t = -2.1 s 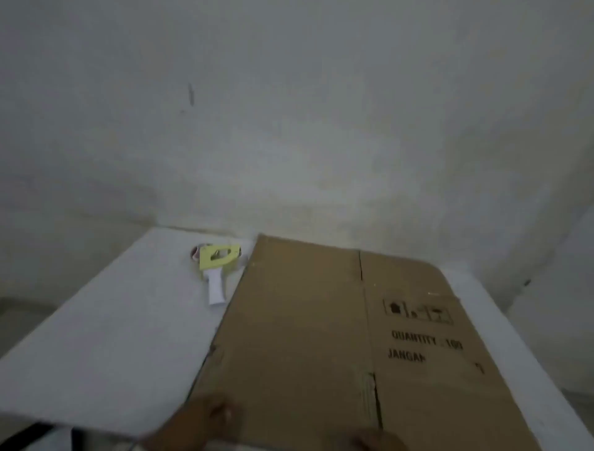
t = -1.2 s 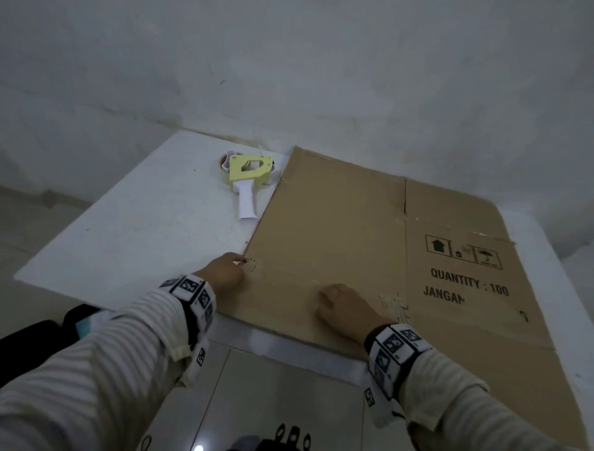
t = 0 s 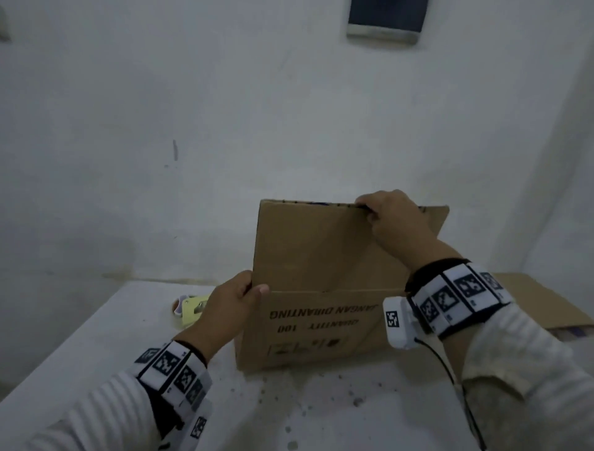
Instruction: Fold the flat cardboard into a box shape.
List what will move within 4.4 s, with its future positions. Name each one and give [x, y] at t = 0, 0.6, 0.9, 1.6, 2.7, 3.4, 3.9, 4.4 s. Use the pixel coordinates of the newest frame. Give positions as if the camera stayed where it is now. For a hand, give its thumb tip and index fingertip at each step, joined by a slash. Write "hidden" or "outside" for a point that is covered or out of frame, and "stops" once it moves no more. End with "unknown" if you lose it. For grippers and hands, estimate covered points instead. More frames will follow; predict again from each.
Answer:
brown cardboard box: [362, 293] [336, 314] [339, 316] [342, 323] [344, 333] [340, 326] [348, 320] [355, 327]
left hand: [269, 282]/[264, 286] [244, 291]/[221, 253] [236, 295]/[245, 277] [252, 297]/[245, 283] [310, 301]/[297, 281] [400, 288]/[370, 271] [401, 290]/[377, 269] [401, 295]/[380, 271]
right hand: [377, 213]/[354, 204] [343, 254]/[342, 244] [346, 267]/[334, 269] [316, 306]/[308, 269] [413, 325]/[406, 294] [428, 311]/[430, 312] [428, 269]/[426, 257] [440, 276]/[440, 281]

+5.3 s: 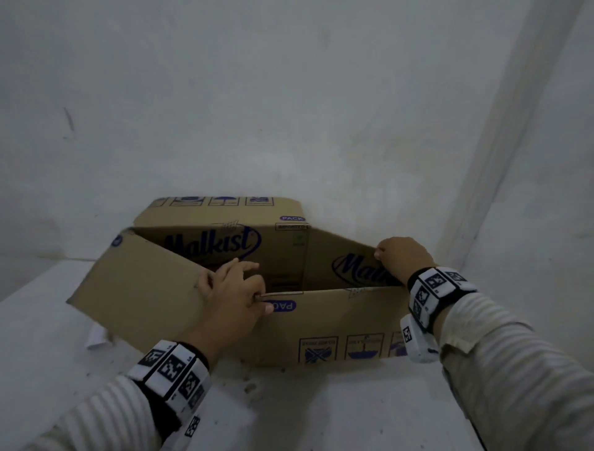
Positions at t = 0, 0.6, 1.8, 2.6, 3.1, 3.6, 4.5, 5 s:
brown cardboard box: [255, 284] [250, 294] [215, 351] [222, 372] [212, 364] [212, 357] [228, 372] [249, 381]
left hand: [271, 303]/[261, 301] [221, 303]/[205, 298] [107, 347]/[90, 348] [99, 361]/[104, 334] [89, 364]/[93, 382] [86, 312]/[105, 293] [225, 340]/[213, 305] [229, 349]/[220, 319]
right hand: [381, 252]/[388, 267] [392, 280]/[395, 293] [372, 338]/[370, 356] [231, 345]/[252, 357] [130, 360]/[154, 359] [132, 364]/[156, 376] [289, 395]/[312, 379] [348, 403]/[399, 367]

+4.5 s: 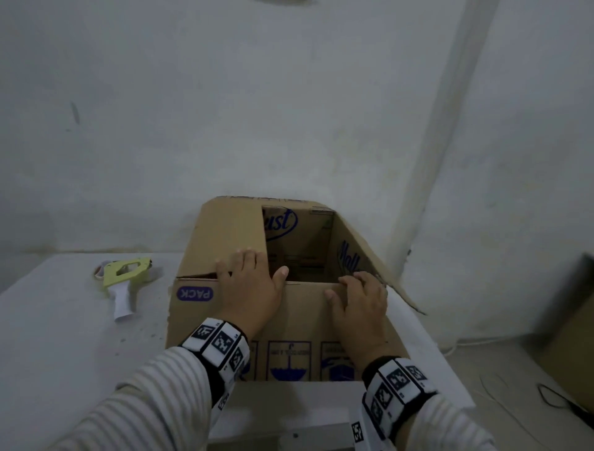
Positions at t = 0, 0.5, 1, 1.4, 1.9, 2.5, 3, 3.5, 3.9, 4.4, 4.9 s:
brown cardboard box: [283, 288] [286, 290] [276, 290] [281, 288] [293, 290] [281, 295] [285, 287] [281, 288] [275, 290] [277, 280] [288, 266]
left hand: [282, 265]/[262, 251] [284, 272]/[267, 260] [278, 283]/[266, 261] [185, 302]/[211, 267] [167, 324]/[194, 273] [173, 270]/[176, 277] [183, 260]/[174, 242] [200, 253]/[200, 256] [209, 197]/[212, 196] [207, 203]/[204, 207] [199, 162]/[213, 168]
right hand: [330, 291]/[337, 289] [364, 294]/[390, 273] [365, 310]/[353, 291] [294, 314]/[291, 279] [216, 349]/[230, 290] [228, 244]/[238, 233] [270, 257]/[286, 231] [275, 264]/[285, 272] [265, 215]/[278, 217] [262, 206]/[272, 207] [281, 181]/[294, 150]

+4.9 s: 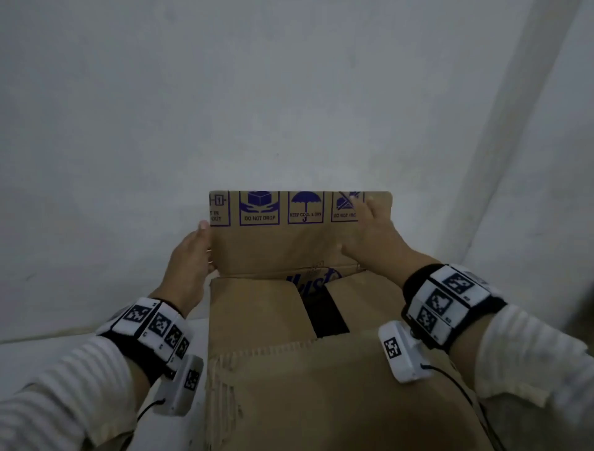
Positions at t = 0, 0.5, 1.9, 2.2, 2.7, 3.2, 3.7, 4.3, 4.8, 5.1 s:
brown cardboard box: [325, 339] [333, 376] [328, 362] stops
yellow tape dispenser with white handle: [81, 388] [81, 388] [81, 388] [81, 388] [88, 387] [8, 332] [42, 283] [197, 251] [210, 271] [216, 272]
left hand: [206, 220]/[226, 225] [211, 273]/[238, 277] outside outside outside outside/[18, 396] [31, 317]/[64, 316] [146, 315]/[178, 313] [173, 343]/[197, 339] [177, 340]/[185, 338]
right hand: [338, 244]/[351, 195] [346, 283]/[349, 271] outside [11, 440]/[25, 431] [65, 450]/[87, 427] outside/[29, 348] [66, 307]/[74, 312] [252, 290]/[260, 281] [271, 311]/[277, 305] [273, 307]/[281, 303]

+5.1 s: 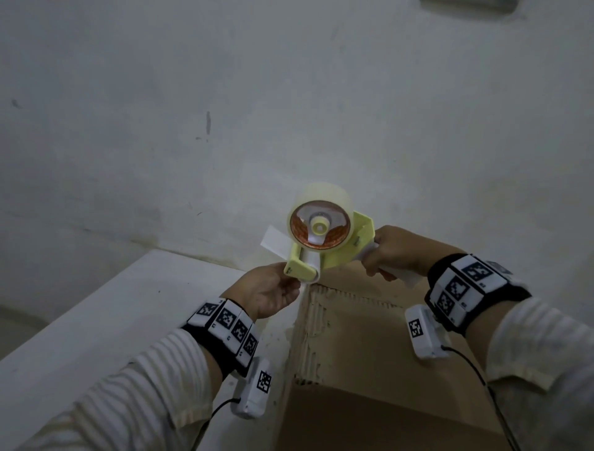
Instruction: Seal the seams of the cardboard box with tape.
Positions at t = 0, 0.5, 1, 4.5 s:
brown cardboard box: [390, 367] [390, 367] [390, 367] [350, 370]
yellow tape dispenser with white handle: [328, 236] [340, 245] [350, 253] [378, 266]
left hand: [294, 270]/[302, 269] [293, 283]/[302, 280] [292, 290]/[297, 289] [330, 320]/[324, 294]
right hand: [368, 267]/[377, 263] [382, 281]/[389, 280] [395, 283]/[398, 281] [454, 312]/[460, 305]

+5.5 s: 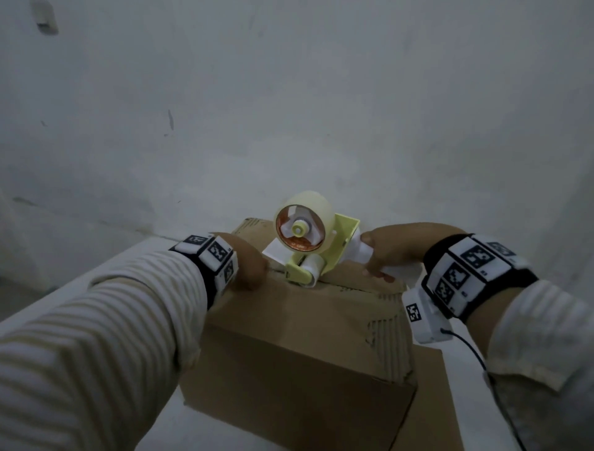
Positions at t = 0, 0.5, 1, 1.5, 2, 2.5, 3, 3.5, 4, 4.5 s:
brown cardboard box: [302, 339] [301, 340] [308, 339] [308, 344] [313, 356] [320, 355] [332, 369] [331, 354] [329, 354] [328, 349]
yellow tape dispenser with white handle: [316, 240] [314, 241] [325, 242] [381, 258] [382, 257] [423, 259] [433, 259] [448, 266] [456, 280] [487, 315]
left hand: [252, 282]/[253, 274] [268, 284]/[260, 285] [263, 283]/[271, 280] [273, 288]/[269, 280] [370, 332]/[332, 305] [378, 330]/[330, 297] [451, 343]/[390, 295] [414, 319]/[387, 294] [414, 321]/[383, 290] [407, 331]/[403, 287]
right hand: [363, 272]/[365, 263] [360, 273]/[363, 264] [370, 281]/[368, 271] [437, 293]/[435, 282] [441, 290]/[445, 289] [491, 300]/[489, 291] [491, 305]/[496, 296] [508, 320]/[501, 307] [522, 336]/[513, 321] [537, 373]/[531, 368]

